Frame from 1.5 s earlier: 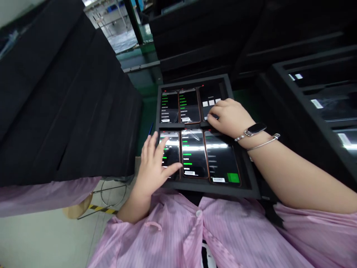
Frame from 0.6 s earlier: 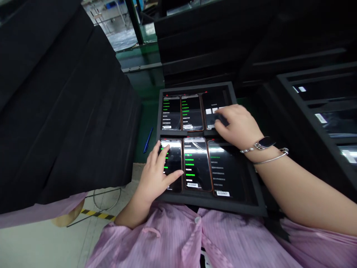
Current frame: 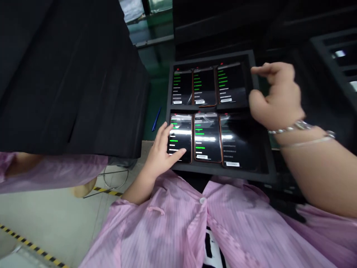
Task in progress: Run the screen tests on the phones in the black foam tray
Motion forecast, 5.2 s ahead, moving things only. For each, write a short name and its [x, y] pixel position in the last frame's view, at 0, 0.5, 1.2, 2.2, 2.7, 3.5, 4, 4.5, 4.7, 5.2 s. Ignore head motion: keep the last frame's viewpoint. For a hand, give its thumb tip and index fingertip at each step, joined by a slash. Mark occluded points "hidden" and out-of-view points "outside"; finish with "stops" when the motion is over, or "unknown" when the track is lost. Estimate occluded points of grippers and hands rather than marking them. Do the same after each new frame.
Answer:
left hand: [183, 149]/[172, 125] [178, 158]/[173, 141] [182, 112]/[172, 95] [182, 96]/[173, 81] [179, 95]/[171, 80] [176, 154]/[171, 135] [179, 155]/[174, 135] [180, 155]/[173, 132] [180, 155]/[173, 135] [188, 171]/[184, 155]
right hand: [255, 92]/[260, 67] [221, 170]/[216, 152] [212, 107]/[206, 92] [233, 87]/[226, 82] [215, 90]/[207, 82] [213, 162]/[209, 146] [199, 158]/[202, 139] [199, 161]/[203, 139] [199, 162]/[203, 141] [195, 170]/[197, 155]

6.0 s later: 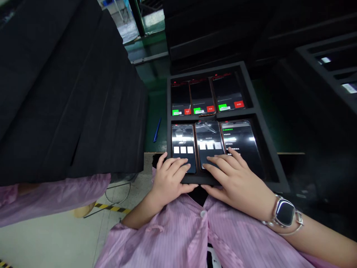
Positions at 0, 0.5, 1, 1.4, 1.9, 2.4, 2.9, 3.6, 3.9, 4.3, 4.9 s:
left hand: [199, 182]/[190, 166] [200, 183]/[192, 166] [198, 182]/[191, 167] [199, 174]/[188, 153] [192, 165]/[184, 144] [190, 164]/[184, 145] [189, 162]/[185, 145] [187, 161]/[184, 146] stops

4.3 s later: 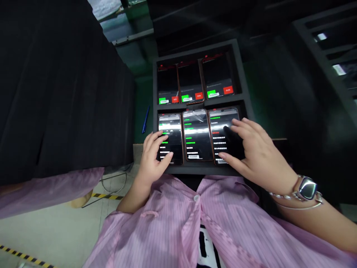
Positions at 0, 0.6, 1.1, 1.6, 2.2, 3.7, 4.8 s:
left hand: [172, 152]/[169, 138] [171, 152]/[169, 138] [171, 152]/[169, 138] [169, 126]/[160, 108] [192, 107]/[185, 94] [171, 165]/[162, 146] [168, 105]/[158, 89]
right hand: [219, 153]/[228, 126] [222, 152]/[228, 130] [225, 175]/[226, 160] [219, 175]/[223, 162] [223, 172]/[225, 160] [199, 180]/[196, 160] [209, 104]/[214, 85]

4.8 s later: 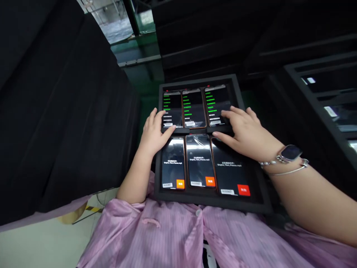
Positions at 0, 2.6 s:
left hand: [175, 128]/[166, 113] [166, 149]/[168, 136]

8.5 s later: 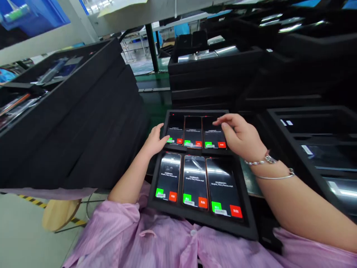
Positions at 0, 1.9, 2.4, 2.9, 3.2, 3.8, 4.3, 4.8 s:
right hand: [221, 125]/[216, 120] [220, 220]/[216, 212] unknown

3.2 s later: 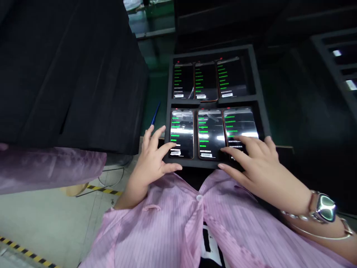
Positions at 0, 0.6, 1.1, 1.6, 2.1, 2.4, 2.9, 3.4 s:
left hand: [184, 167]/[176, 144] [193, 99]/[181, 92] [184, 71]/[177, 67] [167, 76]/[173, 71] [166, 75]/[169, 66] [164, 74]/[167, 65] [166, 76]/[169, 68] [166, 76]/[170, 69]
right hand: [223, 165]/[222, 149] [203, 105]/[208, 94] [213, 66]/[210, 62] [219, 65]/[208, 68] [224, 55]/[220, 57] [223, 45]/[224, 52] [214, 58]/[214, 31] [224, 41]/[210, 66]

